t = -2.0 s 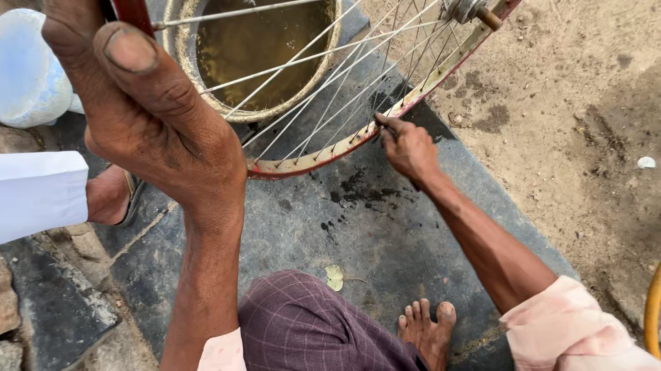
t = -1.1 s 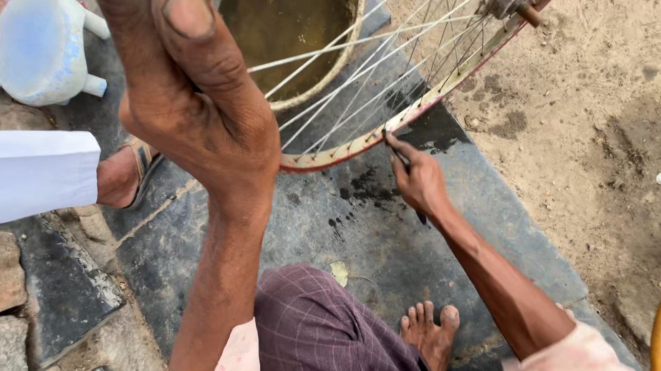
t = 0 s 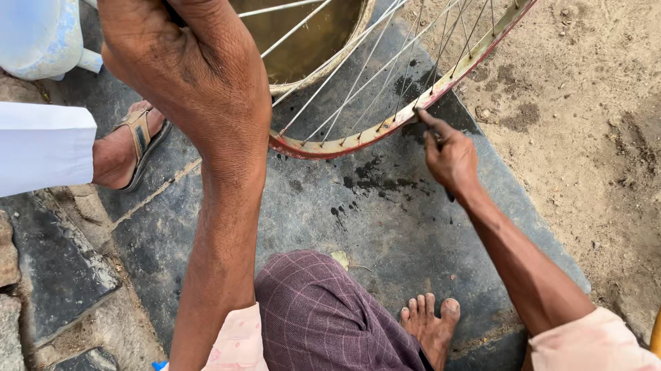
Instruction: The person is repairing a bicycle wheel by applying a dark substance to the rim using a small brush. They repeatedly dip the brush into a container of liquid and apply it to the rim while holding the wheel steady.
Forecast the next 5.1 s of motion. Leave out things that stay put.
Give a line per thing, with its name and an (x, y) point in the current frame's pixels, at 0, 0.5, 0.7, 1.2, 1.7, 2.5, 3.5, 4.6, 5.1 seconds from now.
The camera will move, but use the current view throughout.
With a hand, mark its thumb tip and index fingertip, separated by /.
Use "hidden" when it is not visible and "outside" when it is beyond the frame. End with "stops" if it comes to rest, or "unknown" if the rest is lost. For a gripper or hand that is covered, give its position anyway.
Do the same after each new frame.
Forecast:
red-rimmed spoked bicycle wheel: (372, 54) (379, 39) (388, 22) (408, 2) (414, 13) (405, 15) (420, 15) (424, 1) outside
small blue toothbrush: (435, 138) (413, 119) (405, 194) (403, 206) (401, 152) (406, 145) (398, 210) (406, 222) (443, 136)
left hand: outside/(200, 13) outside (188, 5)/outside outside (206, 12)/outside (198, 16)/outside (219, 18)/outside (220, 6)/outside (235, 1)/outside
right hand: (421, 139)/(410, 122) (408, 117)/(402, 107) (406, 119)/(402, 100) (411, 130)/(410, 104) (398, 136)/(389, 121) (399, 137)/(390, 120) (388, 140)/(382, 126) (401, 154)/(396, 145) (439, 143)/(447, 120)

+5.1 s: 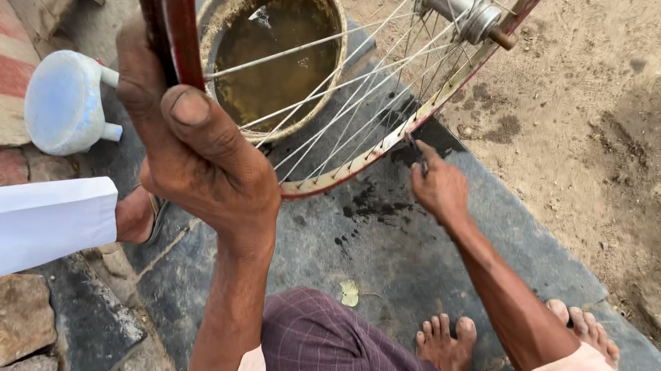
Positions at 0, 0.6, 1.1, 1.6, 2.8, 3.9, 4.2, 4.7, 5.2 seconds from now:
red-rimmed spoked bicycle wheel: (367, 77) (362, 74) (382, 40) (332, 59) (357, 68) (324, 62) (322, 60) (322, 64) (323, 66)
small blue toothbrush: (422, 165) hidden hidden (369, 218) (594, 136) (405, 136) (403, 151) (404, 150) (397, 154)
left hand: (189, 132)/(142, 65) (216, 91)/(163, 23) (246, 48)/outside (363, 195)/(341, 167) (199, 74)/(141, 8) (172, 87)/(98, 31) (172, 88)/(99, 32) (167, 91)/(101, 38) (180, 98)/(126, 46)
right hand: (420, 172)/(423, 149) (322, 217)/(308, 183) (258, 150)/(260, 127) (399, 218)/(393, 214) (591, 168)/(592, 160) (405, 139)/(396, 122) (404, 143)/(394, 126) (404, 144)/(394, 126) (395, 148)/(388, 132)

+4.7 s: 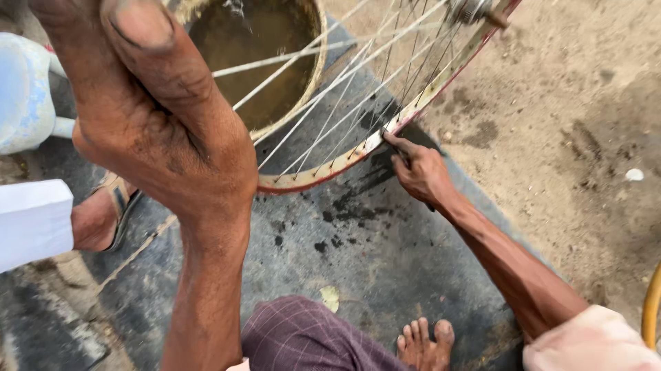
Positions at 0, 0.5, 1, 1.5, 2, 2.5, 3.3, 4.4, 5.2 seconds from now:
red-rimmed spoked bicycle wheel: (346, 72) (350, 75) (366, 76) (367, 75) (364, 68) (355, 64) (363, 69) (347, 81) (337, 93)
small blue toothbrush: (403, 157) (396, 161) (400, 155) (404, 148) (409, 142) (395, 148) (385, 161) (398, 162) (408, 158)
left hand: (151, 98)/(60, 25) (170, 108)/(96, 38) (184, 118)/(111, 47) (203, 108)/(141, 36) (195, 105)/(131, 23) (181, 108)/(112, 28) (181, 127)/(111, 58) (173, 125)/(107, 64) (165, 106)/(93, 57)
right hand: (403, 150)/(392, 131) (394, 154)/(386, 138) (386, 157)/(382, 126) (387, 167)/(383, 146) (407, 123)/(400, 111) (388, 141)/(379, 129) (377, 160)/(366, 147) (384, 159)/(372, 149) (390, 166)/(377, 151)

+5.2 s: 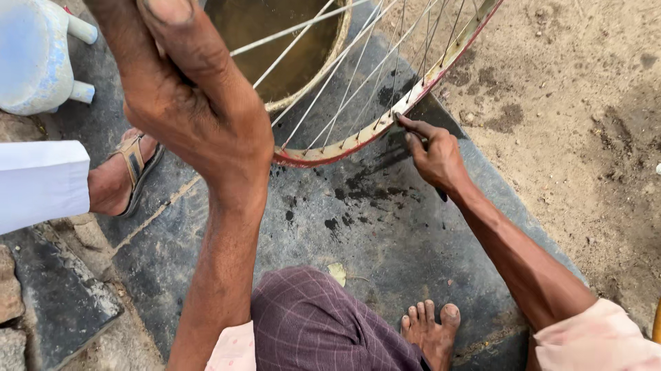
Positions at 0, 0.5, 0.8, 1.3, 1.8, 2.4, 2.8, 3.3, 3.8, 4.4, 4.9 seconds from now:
red-rimmed spoked bicycle wheel: (356, 57) (354, 56) (353, 56) (368, 40) (369, 27) (369, 32) (379, 19) (388, 27) (386, 26) (409, 20) (385, 45)
small blue toothbrush: (421, 140) (420, 138) (407, 155) (417, 161) (429, 166) (409, 144) (412, 129) (416, 111) (414, 117) (412, 153) (410, 184)
left hand: (188, 57)/(123, 3) (189, 62)/(131, 3) (184, 56)/(118, 4) (192, 59)/outside (205, 60)/outside (197, 59)/outside (216, 60)/outside (215, 55)/outside (229, 47)/outside (250, 53)/outside outside
right hand: (402, 147)/(391, 131) (404, 146)/(393, 129) (404, 147)/(392, 132) (376, 142)/(371, 137) (410, 158)/(399, 142) (401, 139)/(387, 129) (389, 129)/(385, 114) (410, 121)/(401, 113) (407, 119)/(399, 111) (388, 137)/(387, 117) (393, 174)/(382, 160)

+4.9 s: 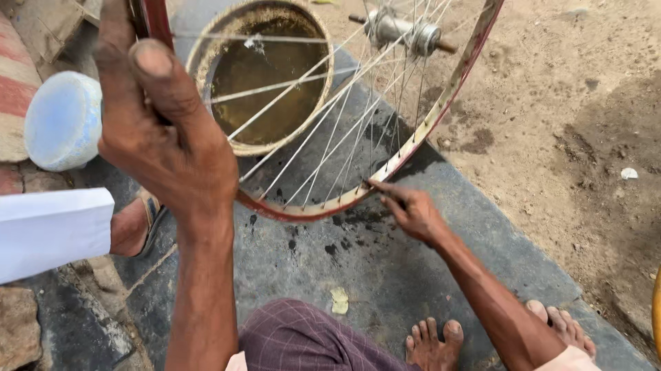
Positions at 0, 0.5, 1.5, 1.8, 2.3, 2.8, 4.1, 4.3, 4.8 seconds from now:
red-rimmed spoked bicycle wheel: (336, 93) (340, 103) (329, 102) (331, 103) (335, 92) (331, 102) (315, 114) (319, 123) (313, 125)
small blue toothbrush: (399, 203) (407, 164) (398, 214) (399, 172) (401, 168) (405, 170) (398, 161) (405, 170) (391, 174)
left hand: (164, 78)/(140, 19) (171, 73)/(168, 17) (143, 102)/(119, 48) (169, 84)/(158, 42) (176, 84)/(160, 42) (190, 100)/(163, 57) (215, 97)/(191, 62) (219, 94)/(196, 64) (220, 91)/(194, 60)
right hand: (381, 196)/(370, 183) (398, 173)/(390, 161) (386, 206)/(375, 186) (394, 175)/(385, 164) (393, 174)/(382, 163) (394, 174)/(384, 162) (389, 171)/(379, 159) (394, 174)/(384, 166) (388, 175)/(377, 162)

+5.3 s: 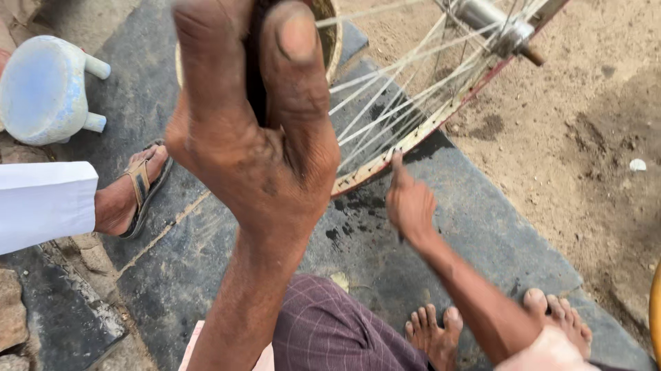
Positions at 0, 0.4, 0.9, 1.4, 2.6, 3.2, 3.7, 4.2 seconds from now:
red-rimmed spoked bicycle wheel: (413, 80) (418, 81) (419, 75) (412, 72) (513, 17) (487, 44) (471, 79) (477, 86)
small blue toothbrush: (400, 235) (411, 215) (394, 227) (391, 224) hidden hidden (347, 231) (363, 231)
round basin of murky water: (263, 46) (263, 46) (263, 46) (263, 46) (269, 46) (270, 100) (245, 197) (252, 235)
left hand: (284, 79)/(262, 32) (274, 74)/(249, 25) (273, 55)/(245, 9) (283, 52)/outside outside outside (417, 16)/(406, 22) (405, 27)/(392, 36)
right hand: (397, 160)/(391, 152) (402, 162)/(396, 152) (388, 172)/(385, 158) (390, 177)/(388, 151) (296, 127)/(296, 124) (306, 168)/(310, 156) (329, 211)/(343, 188) (352, 244)/(364, 221)

